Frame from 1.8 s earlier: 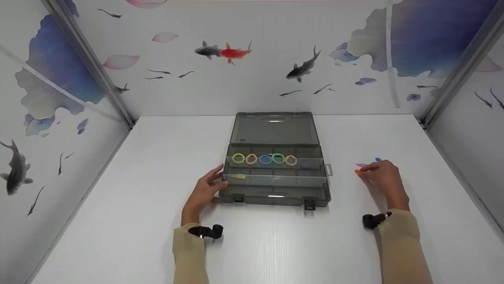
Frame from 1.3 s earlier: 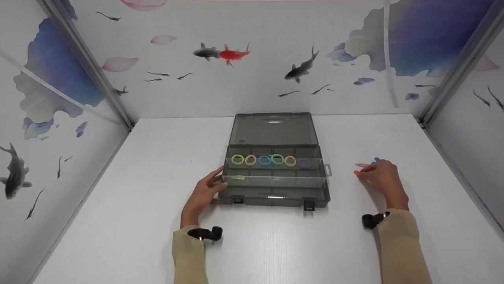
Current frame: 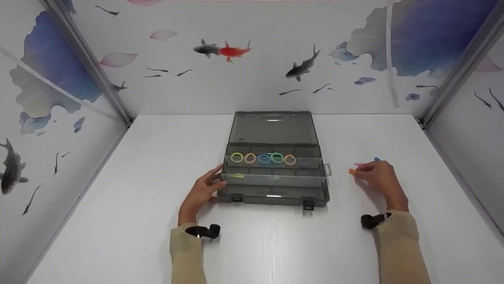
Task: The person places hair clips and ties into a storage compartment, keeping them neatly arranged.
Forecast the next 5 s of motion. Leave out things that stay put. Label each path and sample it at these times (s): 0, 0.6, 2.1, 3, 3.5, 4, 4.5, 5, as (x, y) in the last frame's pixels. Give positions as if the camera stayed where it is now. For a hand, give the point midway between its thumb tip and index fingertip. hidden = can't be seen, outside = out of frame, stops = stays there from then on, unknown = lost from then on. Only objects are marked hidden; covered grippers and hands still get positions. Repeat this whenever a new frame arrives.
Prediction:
orange hair clip: (353, 171) (345, 159) (274, 164) (248, 170) (249, 173) (251, 177) stops
right hand: (357, 173) (350, 162) (279, 167) (252, 172) (253, 174) (261, 168) (291, 162) (325, 158)

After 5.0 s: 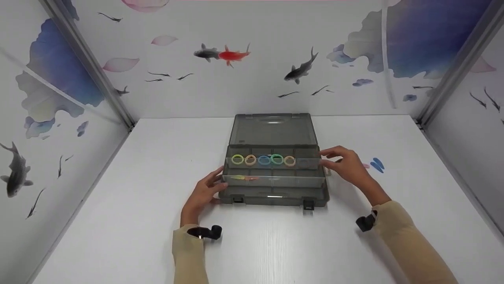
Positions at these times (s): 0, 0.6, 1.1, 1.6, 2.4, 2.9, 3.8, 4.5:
pink hair clip: (366, 166) (366, 166) (366, 166) (359, 165) (358, 166) (349, 152) (297, 133) (270, 153)
right hand: (324, 159) (358, 162) (367, 165) (365, 166) (363, 167) (353, 155) (305, 138) (277, 156)

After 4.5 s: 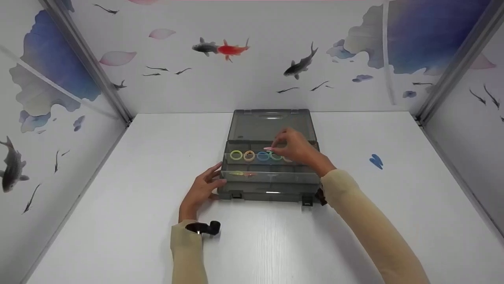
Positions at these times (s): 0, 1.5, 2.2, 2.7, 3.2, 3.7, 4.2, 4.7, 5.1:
pink hair clip: (269, 148) (263, 171) (268, 174) stops
right hand: (276, 151) (270, 172) (273, 168) (288, 160) (311, 158) (344, 148) (371, 148) (379, 153) (378, 156)

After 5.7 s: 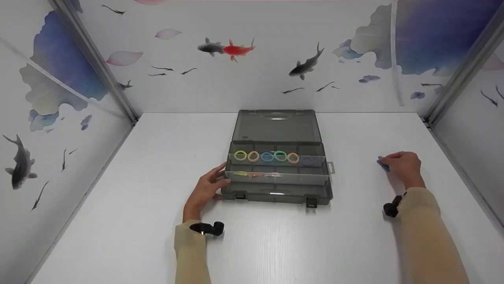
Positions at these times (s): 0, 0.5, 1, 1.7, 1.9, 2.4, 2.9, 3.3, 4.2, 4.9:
blue hair clip: (382, 159) (383, 159) (383, 159) (381, 159) (381, 160) (379, 161) (372, 144) (358, 131) (309, 137) (282, 157)
right hand: (386, 160) (387, 160) (386, 160) (386, 161) (386, 161) (384, 161) (375, 147) (362, 134) (315, 140) (289, 158)

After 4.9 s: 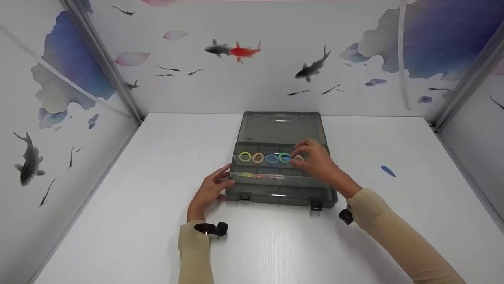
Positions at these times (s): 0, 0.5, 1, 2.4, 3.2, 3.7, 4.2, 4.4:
blue hair clip: (287, 159) (291, 168) (291, 173) (292, 179) stops
right hand: (294, 161) (295, 170) (296, 174) (350, 145) (384, 152) (389, 164) (389, 168) (388, 168)

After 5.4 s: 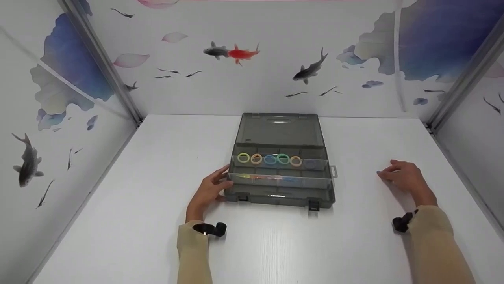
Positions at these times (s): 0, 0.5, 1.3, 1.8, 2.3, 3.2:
blue hair clip: (380, 173) (375, 173) (345, 141) (320, 146) (308, 160) (304, 175)
right hand: (383, 175) (380, 174) (348, 145) (326, 151) (313, 163) (308, 177)

